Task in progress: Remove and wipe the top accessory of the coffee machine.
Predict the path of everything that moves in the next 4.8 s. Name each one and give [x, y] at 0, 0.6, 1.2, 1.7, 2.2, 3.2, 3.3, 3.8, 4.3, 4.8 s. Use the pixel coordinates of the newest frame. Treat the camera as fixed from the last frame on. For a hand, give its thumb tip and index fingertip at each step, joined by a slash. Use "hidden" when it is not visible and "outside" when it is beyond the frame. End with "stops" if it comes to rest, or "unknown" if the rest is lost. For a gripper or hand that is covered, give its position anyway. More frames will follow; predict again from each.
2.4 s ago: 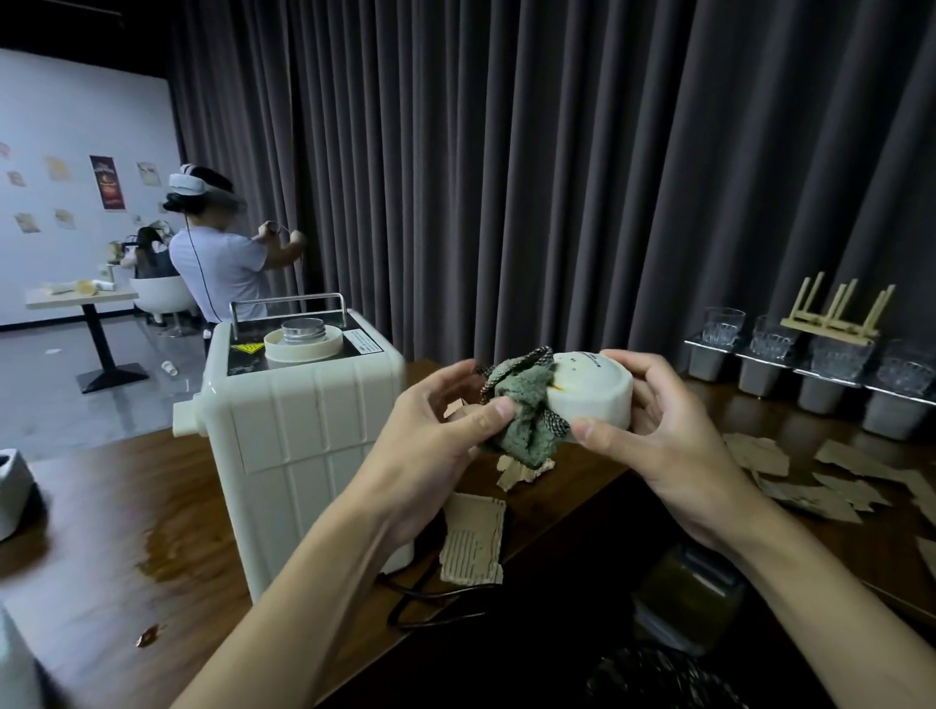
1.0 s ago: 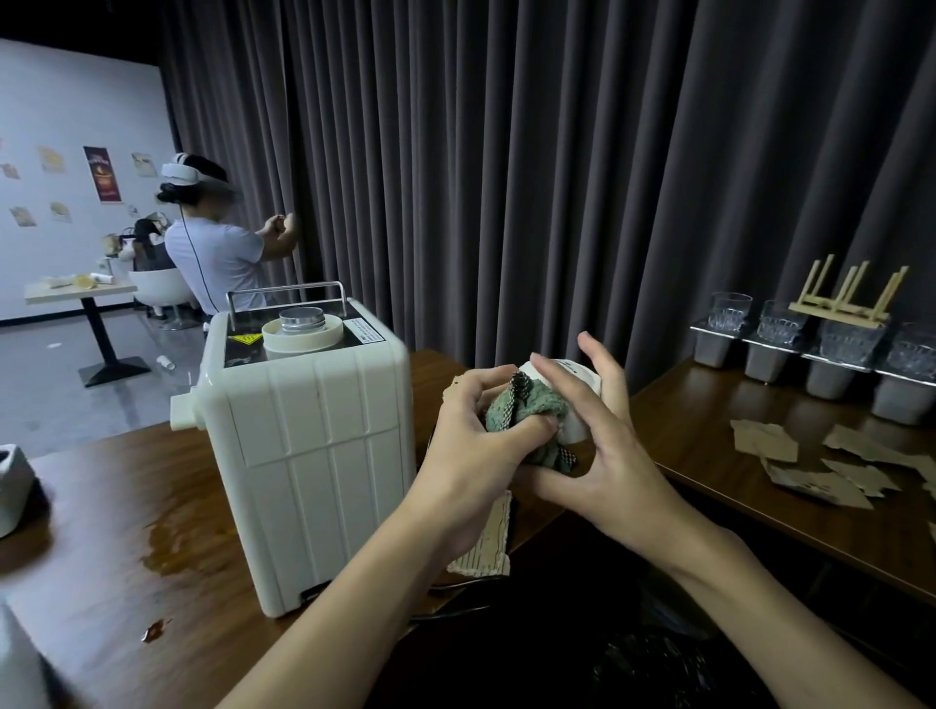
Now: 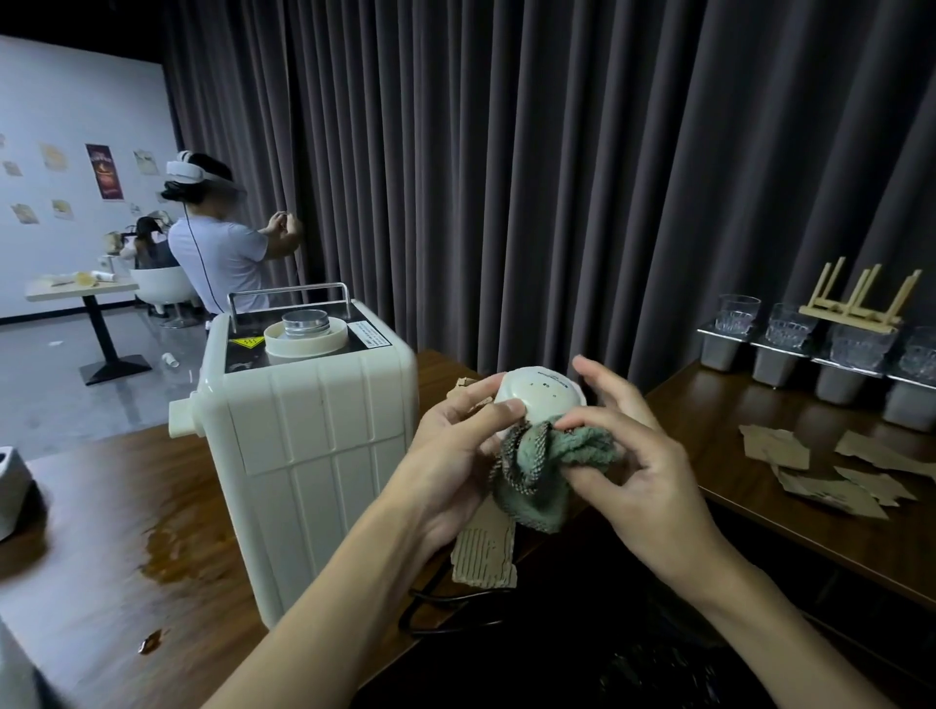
white round cap: [538, 401] [536, 427] [512, 426] [503, 420] [501, 415] [519, 426] [513, 421] [501, 416] [529, 437] [526, 447]
green cleaning cloth: [547, 465] [589, 407] [568, 418] [558, 421] [562, 438] [581, 433] [578, 435] [566, 472] [588, 434] [577, 440]
left hand: [525, 411]/[522, 381] [554, 459]/[524, 387] [522, 418]/[520, 388] [509, 406]/[512, 382] [519, 432]/[503, 381] [522, 431]/[522, 395] [516, 425]/[519, 393] [501, 423]/[505, 391] [534, 453]/[519, 388] [538, 470]/[519, 393]
right hand: [556, 466]/[546, 430] [588, 392]/[584, 361] [555, 418]/[542, 373] [547, 434]/[541, 382] [551, 424]/[535, 395] [561, 418]/[565, 387] [552, 429]/[555, 382] [544, 447]/[530, 406] [561, 411]/[561, 373] [554, 429]/[530, 393]

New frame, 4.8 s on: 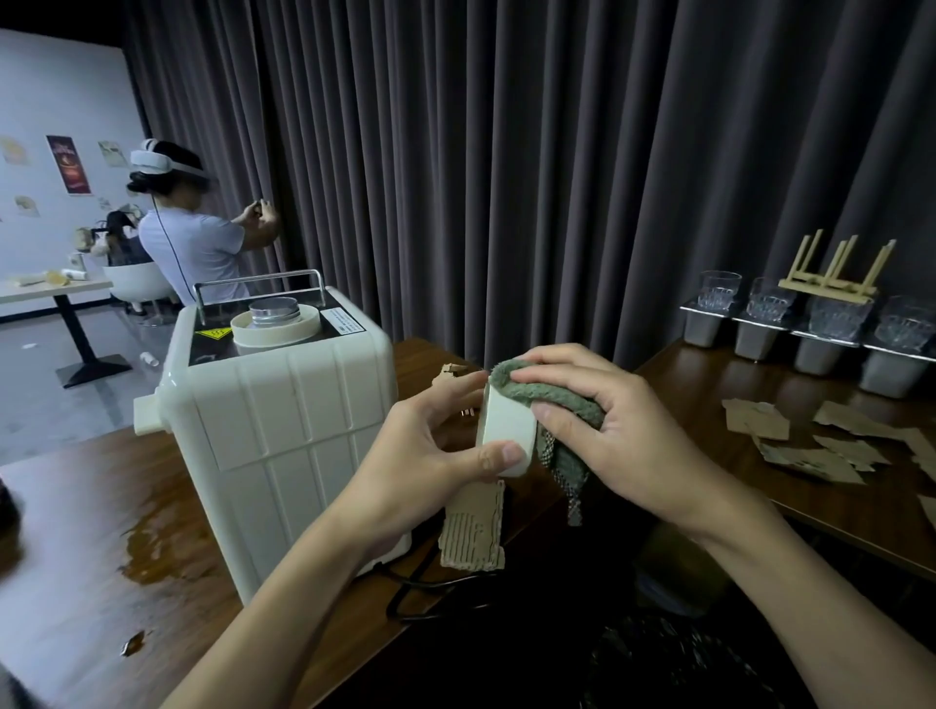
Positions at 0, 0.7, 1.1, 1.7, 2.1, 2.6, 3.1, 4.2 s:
white round cap: [506, 428] [486, 408] [479, 410] [475, 400] [465, 403] [472, 399] [478, 396] [455, 384]
green cleaning cloth: [556, 420] [549, 429] [546, 426] [542, 433] [528, 422] [540, 414] [548, 411] [524, 390]
left hand: [518, 451]/[498, 375] [484, 401]/[493, 368] [520, 442]/[506, 360] [499, 405]/[507, 365] [486, 388]/[464, 365] [487, 382]/[440, 361] [483, 387]/[458, 370] [470, 385]/[449, 369]
right hand: [533, 409]/[508, 373] [533, 423]/[514, 358] [522, 420]/[508, 355] [508, 425]/[506, 360] [514, 400]/[509, 354] [537, 384]/[539, 364] [541, 376]/[538, 360] [519, 379]/[522, 333]

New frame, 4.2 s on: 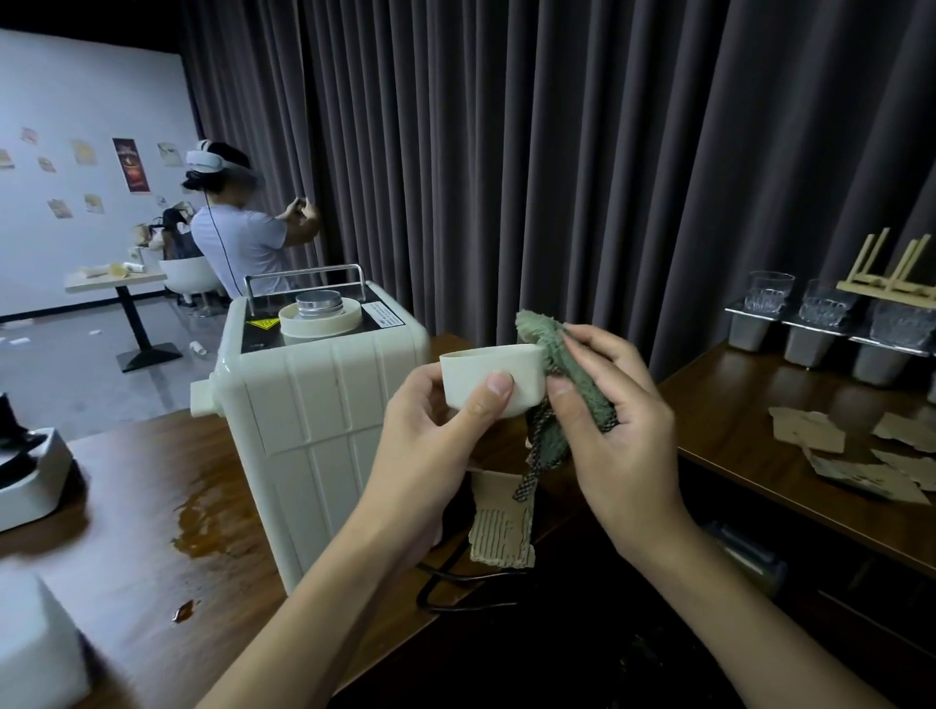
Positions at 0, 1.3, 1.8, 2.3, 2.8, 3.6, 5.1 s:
white round cap: [493, 379] [470, 378] [466, 388] [466, 396] [453, 382] [236, 337] [234, 270]
green cleaning cloth: [562, 387] [539, 395] [536, 394] [535, 402] [526, 413] [436, 336] [422, 333]
left hand: [509, 380]/[486, 364] [462, 369]/[473, 362] [467, 391]/[455, 362] [488, 405]/[439, 346] [458, 398]/[455, 339] [286, 357]/[219, 270] [259, 274]/[199, 257]
right hand: [557, 376]/[561, 330] [528, 381]/[527, 341] [526, 378]/[511, 344] [523, 391]/[518, 357] [512, 397]/[501, 362] [427, 335]/[403, 308] [406, 332]/[400, 296]

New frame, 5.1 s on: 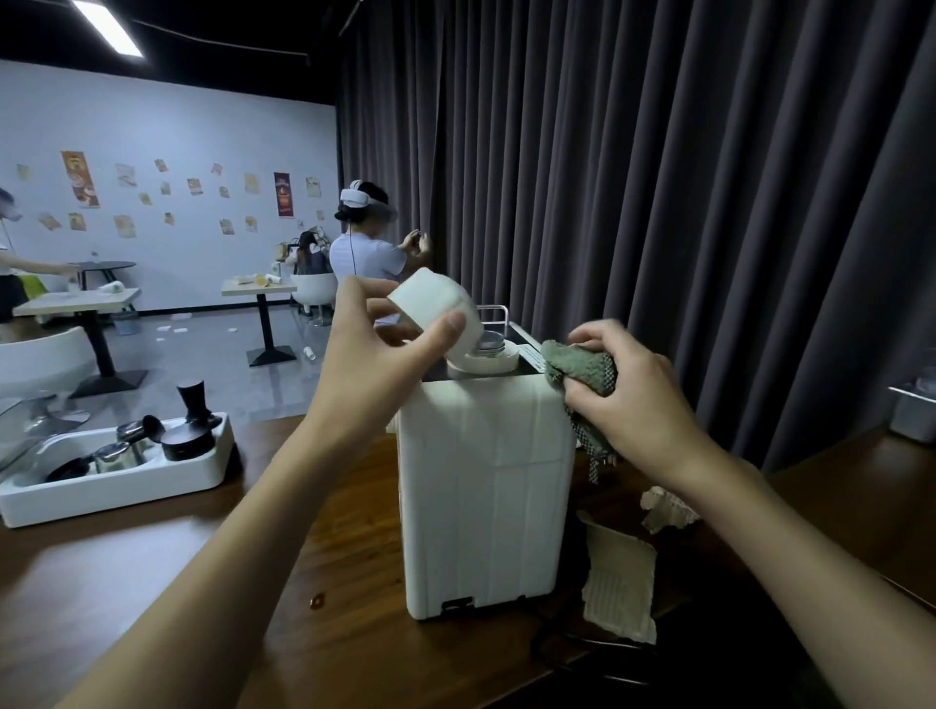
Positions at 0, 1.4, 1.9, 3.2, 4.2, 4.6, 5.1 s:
white round cap: [436, 311] [490, 326] stops
left hand: [458, 317]/[409, 297] [519, 338]/[467, 303] [516, 333]/[454, 268] [503, 350]/[458, 275] [491, 342]/[462, 269] [502, 338]/[453, 268] [480, 338]/[455, 271]

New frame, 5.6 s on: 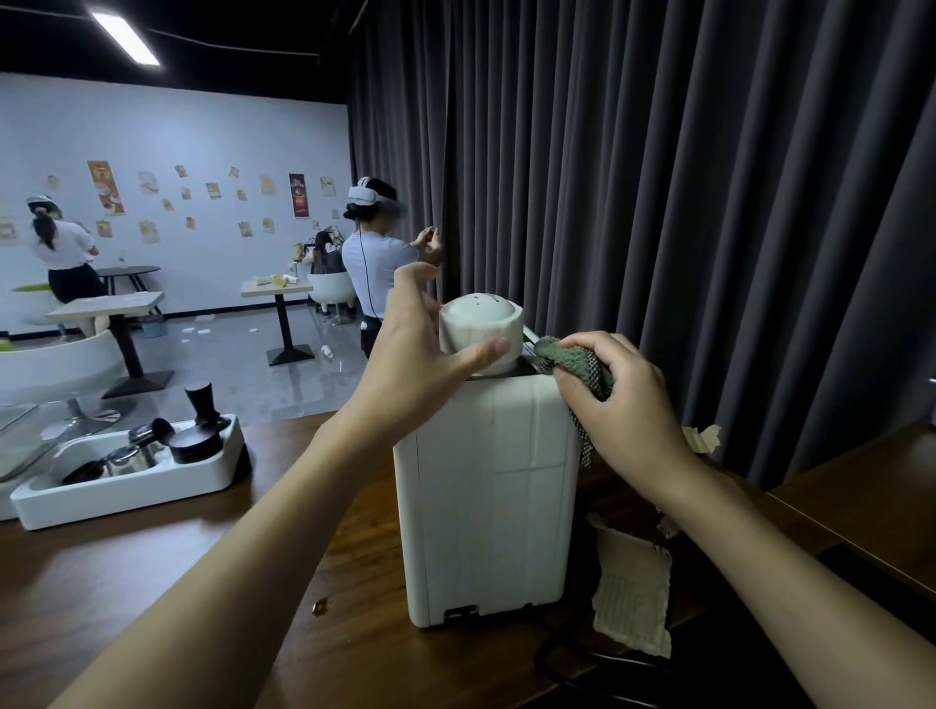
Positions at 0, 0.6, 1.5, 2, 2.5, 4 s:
green cleaning cloth: [575, 370] [571, 365] [563, 337] [556, 358] [557, 345] [544, 357]
left hand: [505, 342]/[442, 266] [503, 361]/[454, 269] [495, 340]/[458, 276] [490, 335]/[453, 272] [482, 338]/[448, 265] [474, 342]/[447, 276]
right hand: [558, 369]/[555, 345] [555, 367]/[549, 339] [551, 331]/[534, 288] [525, 310]/[512, 294] [541, 319]/[529, 275] [519, 349]/[541, 320]

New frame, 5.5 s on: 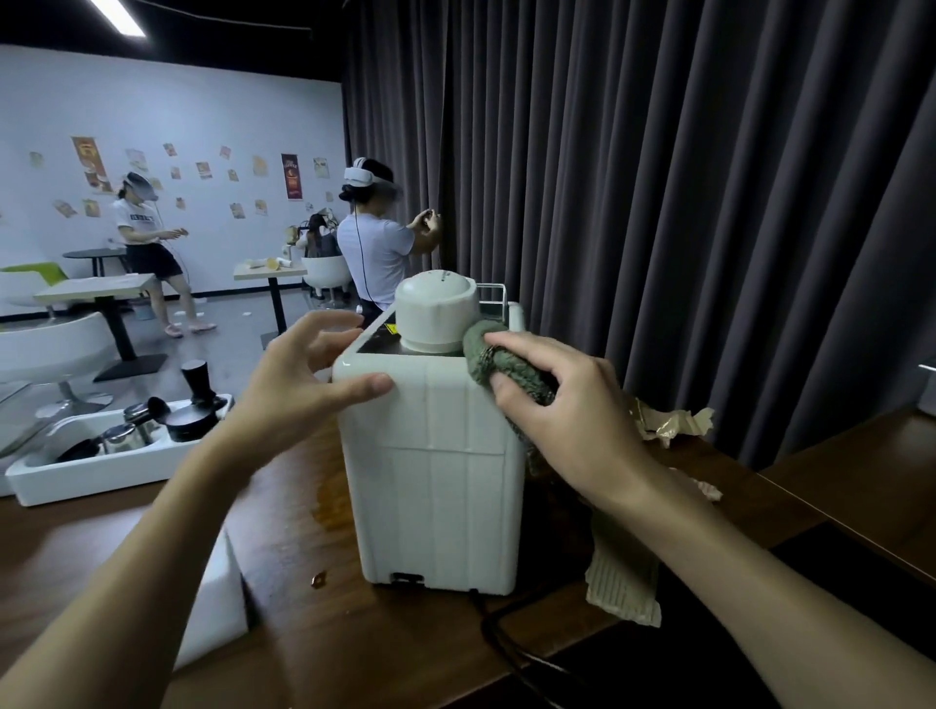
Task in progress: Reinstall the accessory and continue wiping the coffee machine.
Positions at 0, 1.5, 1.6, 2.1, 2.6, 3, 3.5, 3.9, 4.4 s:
green cleaning cloth: [505, 363] [539, 361] [535, 363] [559, 338] [550, 346] [520, 368] [541, 347] [523, 355] [537, 373]
white coffee machine: [436, 456] [439, 459] [436, 459] [453, 442] [452, 441] [454, 437] [442, 439] [431, 440] [412, 443]
left hand: [396, 383]/[370, 322] [451, 312]/[403, 297] [436, 306]/[406, 311] [412, 330]/[399, 325] [425, 405]/[417, 339] [412, 366]/[404, 309] [431, 367]/[399, 318] [403, 362]/[369, 310] [325, 332]/[351, 326]
right hand: [498, 372]/[490, 325] [510, 373]/[513, 330] [501, 375]/[509, 332] [535, 344]/[544, 313] [527, 347]/[540, 323] [494, 369]/[506, 346] [518, 344]/[527, 329] [502, 356]/[515, 335] [517, 364]/[532, 344]

